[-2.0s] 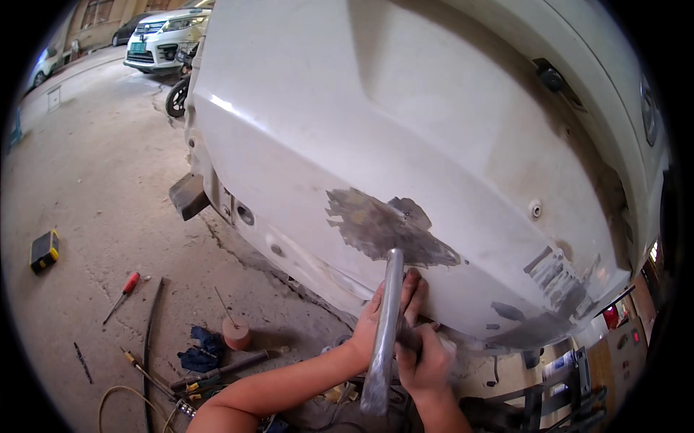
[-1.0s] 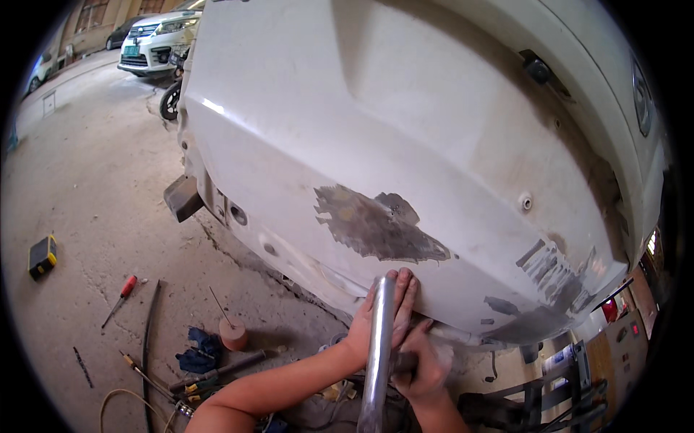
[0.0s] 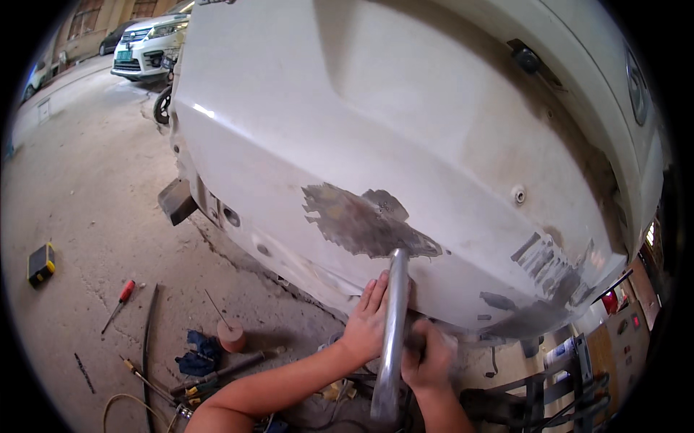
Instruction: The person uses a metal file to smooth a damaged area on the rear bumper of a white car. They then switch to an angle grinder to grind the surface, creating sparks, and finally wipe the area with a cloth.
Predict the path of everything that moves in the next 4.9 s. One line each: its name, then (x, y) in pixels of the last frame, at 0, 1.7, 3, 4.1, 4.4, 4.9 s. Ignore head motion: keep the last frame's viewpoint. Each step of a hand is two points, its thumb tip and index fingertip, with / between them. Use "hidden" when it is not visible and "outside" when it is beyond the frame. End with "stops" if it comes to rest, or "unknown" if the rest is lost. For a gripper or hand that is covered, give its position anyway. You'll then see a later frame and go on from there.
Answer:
metal body hammer: (395, 336) outside (378, 412) stops
tin of copper washers: hidden (276, 417) (276, 417) (239, 410) (238, 409) (224, 410)
blue dent puller gun: (182, 411) (182, 411) (182, 411) outside outside outside
left hand: (403, 320)/(403, 284) outside (308, 380)/(302, 370) (223, 394)/(223, 389) (218, 395)/(218, 393) (204, 394)/(203, 391)
right hand: (402, 350)/(414, 337) outside (374, 428)/(381, 425) outside/(270, 430) outside/(268, 431) (244, 430)/(266, 413)

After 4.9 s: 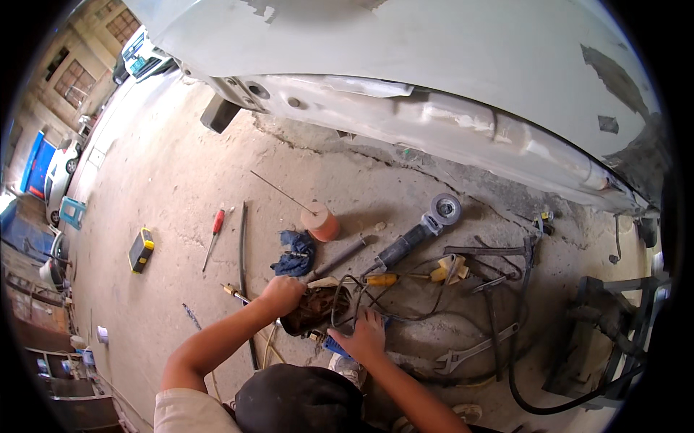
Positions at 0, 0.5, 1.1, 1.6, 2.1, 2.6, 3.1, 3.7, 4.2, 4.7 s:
grey angle grinder: (419, 235) (419, 235) (419, 235) (419, 235) (419, 235) (419, 235) (419, 235) (419, 235) (417, 233) (450, 282)
tin of copper washers: (314, 310) (298, 299) (257, 241) stops
orange oil can with long spout: (320, 223) (320, 223) (320, 223) (320, 223) (341, 215) (356, 217) (305, 214) (278, 215) stops
blue dent puller gun: (343, 346) (332, 341) (329, 334) (340, 327) (360, 325) (370, 334) (356, 344) (360, 344) (371, 329) hidden
left hand: (296, 296)/(296, 293) (275, 292)/(273, 292) (240, 251)/(239, 252) (240, 245)/(238, 242) (364, 241)/(351, 231) (372, 236)/(382, 205) (312, 217)/(291, 199) (336, 242)/(312, 226) (409, 261)/(394, 249) (398, 333)/(409, 310)
right hand: (336, 330)/(360, 306) (328, 317)/(347, 306) (347, 337)/(354, 327) (349, 355)/(353, 346) (370, 358)/(375, 344) (374, 373)/(380, 360) (377, 370)/(381, 360) (370, 369)/(369, 360) (409, 352)/(409, 346) (421, 325)/(417, 296)

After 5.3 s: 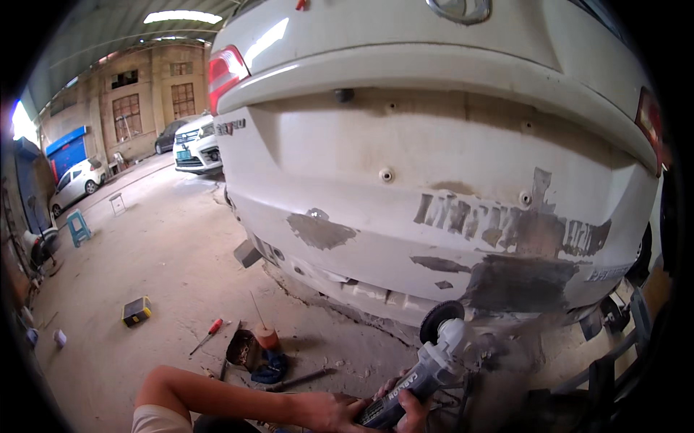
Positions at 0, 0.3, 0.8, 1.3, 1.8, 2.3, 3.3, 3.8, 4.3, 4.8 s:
grey angle grinder: (423, 373) (421, 356) (323, 304) (317, 284) (306, 280) (290, 259) (283, 257) (281, 260) (281, 254) (292, 255)
left hand: (349, 432)/(385, 431) (352, 428)/(391, 422) (316, 345)/(337, 343) (308, 321)/(331, 326) (303, 316)/(322, 320) (285, 314)/(300, 324) (276, 327)/(294, 331) (267, 347)/(295, 349) (267, 336)/(289, 343) (267, 336)/(292, 341)
right hand: (398, 394)/(396, 381) (390, 384)/(399, 372) (304, 341)/(320, 331) (295, 313)/(311, 304) (289, 311)/(302, 302) (271, 292)/(283, 291) (267, 294)/(276, 292) (255, 296)/(276, 299) (258, 285)/(274, 290) (263, 292)/(279, 296)

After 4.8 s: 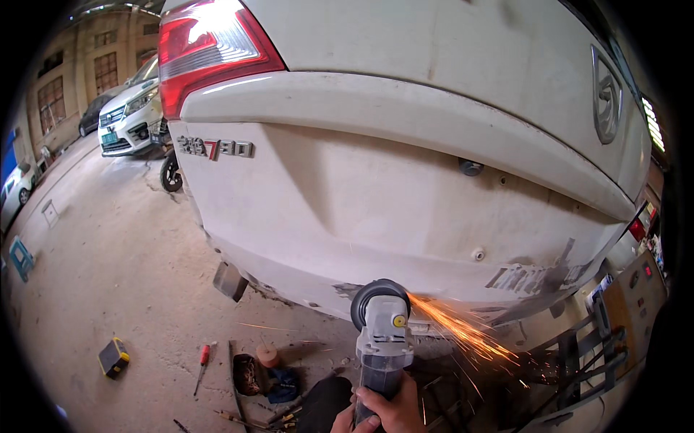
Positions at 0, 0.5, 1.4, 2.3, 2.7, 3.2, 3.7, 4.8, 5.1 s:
grey angle grinder: (382, 346) (372, 345) (364, 336) (370, 339) (378, 345) (389, 352) (403, 341) (375, 336) (351, 329)
left hand: (374, 419)/(382, 405) (370, 411)/(379, 400) (359, 409)/(369, 402) (364, 409)/(374, 401) (374, 410)/(383, 402) (382, 414)/(389, 402) (389, 410)/(394, 401) (366, 406)/(372, 396) (350, 400)/(358, 393)
right hand: (361, 390)/(369, 382) (356, 383)/(364, 377) (345, 383)/(353, 371) (351, 386)/(360, 371) (362, 384)/(369, 376) (372, 389)/(378, 382) (378, 384)/(381, 378) (350, 383)/(355, 375) (331, 378)/(338, 367)

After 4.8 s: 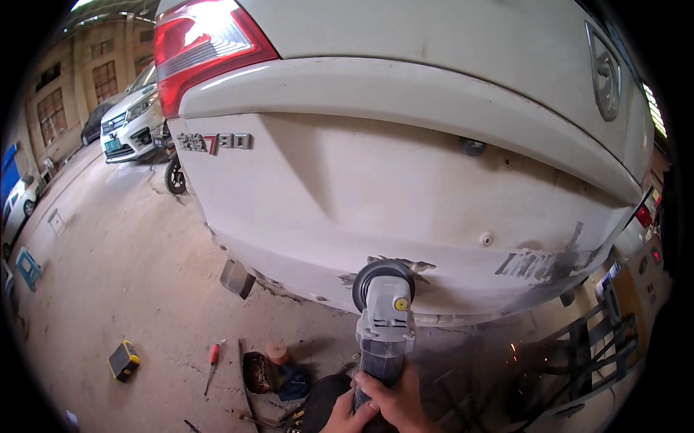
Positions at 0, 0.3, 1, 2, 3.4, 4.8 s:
grey angle grinder: (385, 329) (361, 323) (340, 330) (380, 330) (364, 325) (398, 329)
left hand: (376, 403)/(383, 392) (359, 396)/(369, 389) (349, 396)/(360, 389) (358, 378)/(376, 367) (383, 355)/(381, 341) (398, 361)/(402, 349)
right hand: (360, 378)/(365, 370) (340, 373)/(347, 361) (324, 374)/(334, 358) (361, 377)/(372, 351) (369, 360)/(374, 341) (386, 364)/(390, 341)

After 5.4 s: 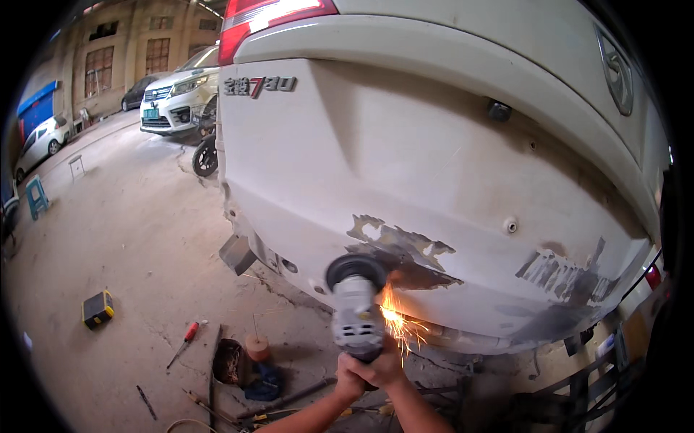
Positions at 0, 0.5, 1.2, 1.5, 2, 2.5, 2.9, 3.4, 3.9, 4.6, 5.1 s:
grey angle grinder: (357, 316) (345, 302) (333, 293) (338, 289) (331, 299) (348, 316) (357, 327) (387, 336) (406, 333) (450, 344) (444, 338)
left hand: (366, 357)/(370, 346) (343, 344)/(354, 332) (326, 335)/(345, 324) (329, 337)/(347, 326) (326, 342)/(345, 332) (351, 354)/(366, 345) (358, 363)/(372, 359) (371, 372)/(379, 364) (380, 369)/(383, 362) (418, 374)/(412, 369) (418, 374)/(412, 362)
right hand: (345, 357)/(354, 330) (329, 345)/(339, 320) (321, 336)/(331, 312) (319, 337)/(329, 314) (322, 342)/(334, 322) (340, 357)/(350, 333) (350, 364)/(356, 346) (364, 370)/(370, 355) (371, 371)/(378, 351) (427, 369)/(434, 360) (430, 369)/(439, 351)

